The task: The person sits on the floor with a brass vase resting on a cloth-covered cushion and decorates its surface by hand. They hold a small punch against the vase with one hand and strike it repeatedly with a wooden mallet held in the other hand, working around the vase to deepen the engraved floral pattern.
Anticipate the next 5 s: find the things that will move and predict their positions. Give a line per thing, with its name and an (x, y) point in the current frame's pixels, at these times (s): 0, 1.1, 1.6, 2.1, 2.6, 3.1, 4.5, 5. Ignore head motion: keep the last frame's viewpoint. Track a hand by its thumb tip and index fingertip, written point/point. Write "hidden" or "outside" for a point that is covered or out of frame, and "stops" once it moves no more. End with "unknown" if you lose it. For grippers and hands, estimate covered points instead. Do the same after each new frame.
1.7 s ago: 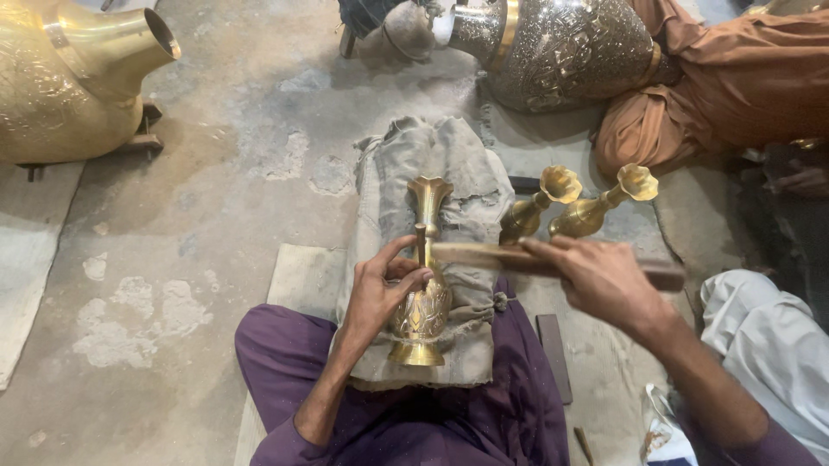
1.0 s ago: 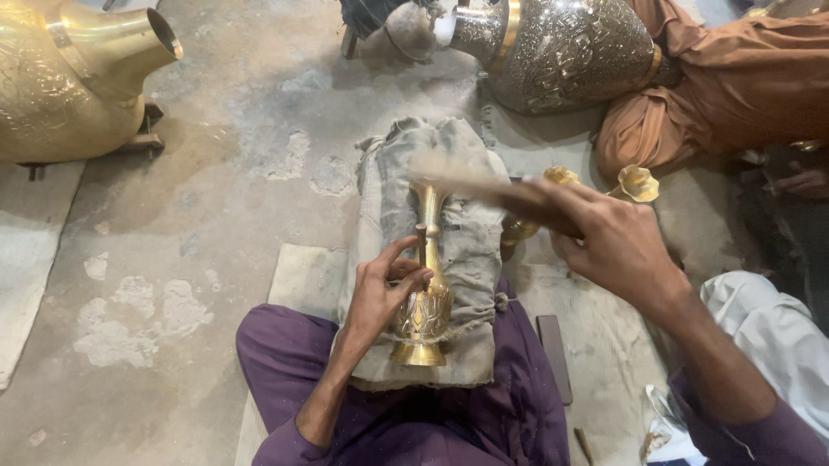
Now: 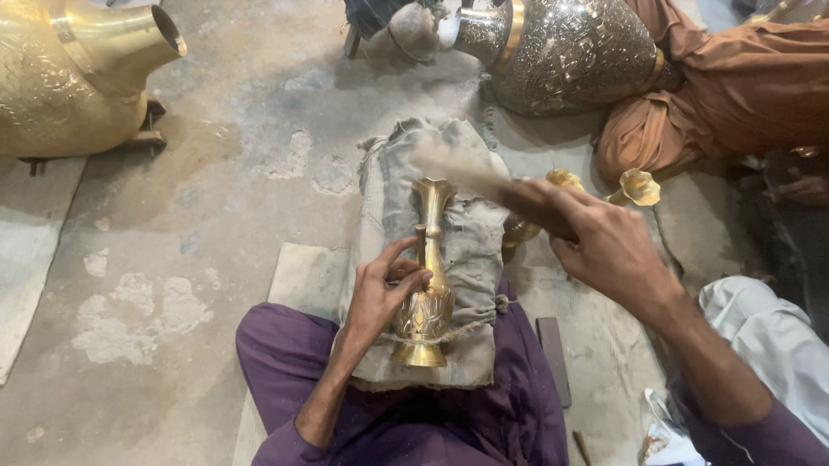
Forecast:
wooden mallet stick: (538, 207) (554, 233) (558, 251) (567, 228) (563, 227) (560, 220) (527, 193) (550, 247)
right hand: (560, 243)/(524, 191) (557, 246)/(522, 196) (575, 263)/(531, 224) (569, 245)/(532, 190) (557, 246)/(528, 194) (556, 247)/(529, 195) (555, 232)/(518, 178) (579, 273)/(539, 223)

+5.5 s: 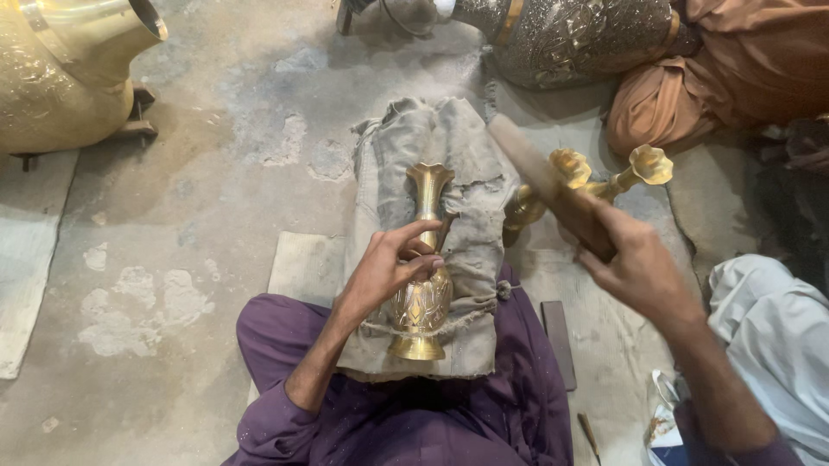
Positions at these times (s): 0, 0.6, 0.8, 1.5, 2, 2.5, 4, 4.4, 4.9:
wooden mallet stick: (570, 210) (551, 189) (561, 207) (563, 229) (564, 239) (567, 294) (523, 325) (532, 335) (608, 333)
small metal punch: (442, 237) (433, 231) (432, 232) (432, 233) (440, 238) (418, 224) hidden hidden (345, 299)
small engraved brass vase: (424, 267) (424, 267) (424, 267) (424, 267) (424, 267) (424, 267) (426, 260) (434, 273) (432, 281)
left hand: (441, 261)/(441, 223) (438, 257)/(430, 221) (438, 258)/(430, 223) (436, 257)/(429, 221) (439, 262)/(441, 225) (421, 246)/(424, 214) (350, 298)/(372, 290) (353, 311)/(364, 302) (340, 269)/(341, 259)
right hand: (578, 251)/(565, 203) (567, 232)/(544, 170) (566, 236)/(539, 177) (578, 250)/(541, 188) (573, 261)/(551, 205) (570, 328)/(577, 282) (477, 351)/(492, 342) (494, 366)/(505, 351) (525, 355)/(539, 350)

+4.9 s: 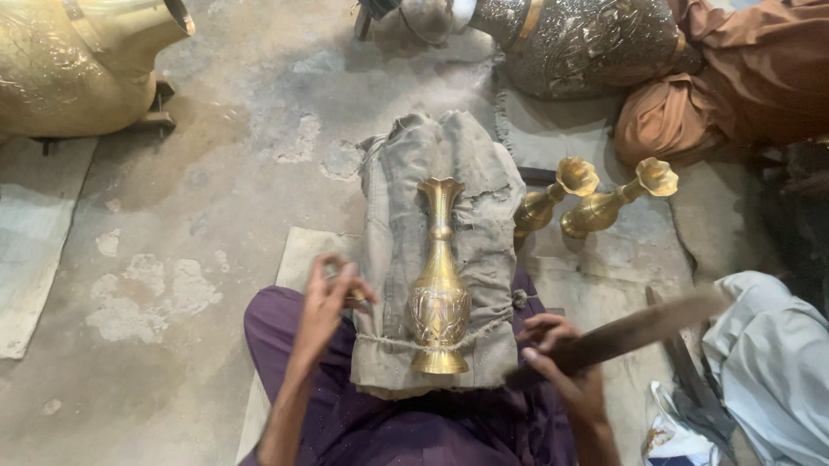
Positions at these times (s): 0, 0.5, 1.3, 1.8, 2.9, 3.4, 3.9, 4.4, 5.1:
wooden mallet stick: (609, 339) (561, 293) (546, 216) (543, 196) (577, 215) (575, 208) (574, 217) (574, 221) (571, 196)
small metal punch: (352, 294) (427, 242) (443, 244) stops
left hand: (350, 265)/(351, 256) (434, 263)/(426, 225) (445, 267)/(441, 232) stops
right hand: (527, 358)/(541, 353) (528, 332)/(536, 316) (546, 246)/(541, 194) (556, 225)/(532, 175) (568, 236)/(557, 191) (578, 235)/(563, 178) (566, 240)/(551, 199) (572, 240)/(557, 205) (573, 235)/(555, 182)

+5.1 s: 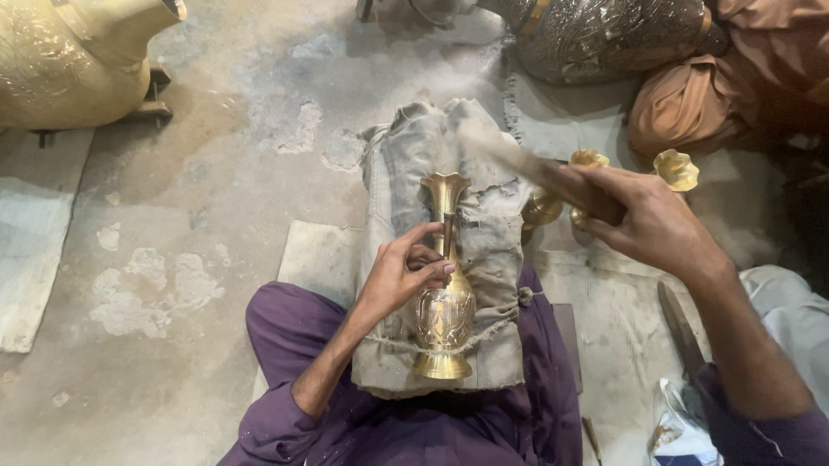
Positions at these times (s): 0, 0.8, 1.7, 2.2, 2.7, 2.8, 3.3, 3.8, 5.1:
wooden mallet stick: (583, 192) (580, 194) (586, 220) (593, 216) (593, 221) (593, 220) (584, 200) (591, 212) (589, 212)
right hand: (585, 233)/(566, 177) (584, 238)/(562, 187) (587, 237)/(566, 186) (589, 233)/(565, 198) (600, 240)/(571, 200) (602, 242)/(571, 197) (576, 235)/(563, 181) (594, 238)/(576, 191) (586, 237)/(562, 191)

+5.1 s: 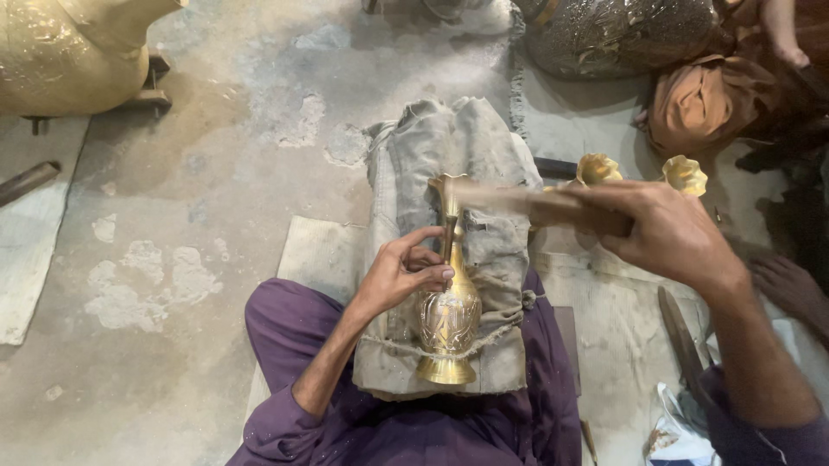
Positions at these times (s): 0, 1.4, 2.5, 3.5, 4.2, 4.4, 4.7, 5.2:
wooden mallet stick: (596, 217) (595, 209) (584, 238) hidden hidden hidden hidden hidden
small metal punch: (448, 242) (446, 242) (444, 242) (312, 318) (339, 306) (354, 305) (363, 310) (356, 296)
left hand: (446, 272)/(447, 233) (444, 269)/(444, 231) (440, 270)/(444, 230) (327, 326)/(308, 304) (356, 323)/(339, 294) (371, 318)/(364, 299) (379, 311)/(376, 302) (367, 298)/(366, 286)
right hand: (592, 243)/(570, 196) (593, 237)/(569, 182) (597, 265)/(566, 204) (658, 383)/(638, 350) (570, 365)/(569, 344) (524, 360)/(523, 336) (462, 361)/(433, 342) (462, 358)/(420, 339)

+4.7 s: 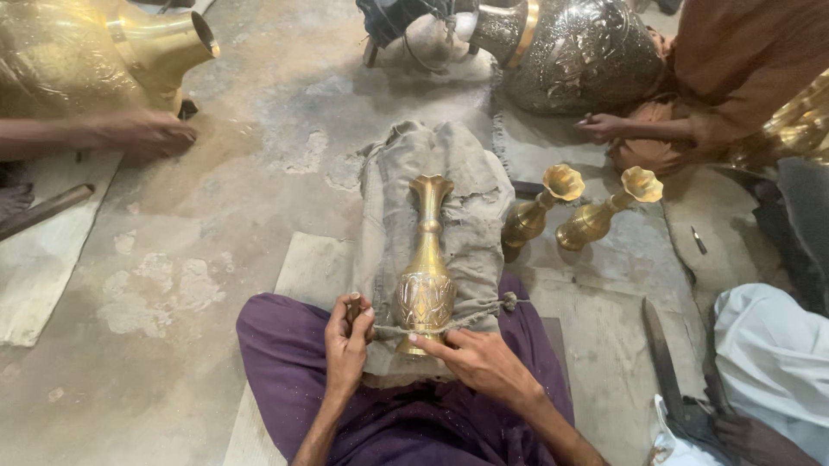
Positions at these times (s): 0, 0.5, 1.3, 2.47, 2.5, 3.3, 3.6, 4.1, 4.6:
wooden mallet stick: hidden hidden hidden (574, 333) (566, 328) (552, 268) (540, 277) (553, 267) (571, 270)
small metal punch: (352, 311) (346, 297) (410, 246) (451, 256) (451, 257) (461, 262) (459, 265) stops
left hand: (368, 312)/(366, 304) (356, 298)/(357, 289) (416, 269)/(413, 222) (441, 279)/(453, 243) (441, 280)/(454, 244) (448, 284)/(466, 252) (447, 286)/(467, 250) (446, 287)/(465, 253) (443, 289)/(462, 256)
right hand: (446, 360)/(417, 337) (447, 359)/(406, 337) (562, 400)/(557, 371) (510, 354)/(521, 349) (513, 352)/(523, 347) (542, 293)/(554, 267) (547, 295)/(556, 266) (557, 296)/(562, 256) (561, 295)/(569, 261)

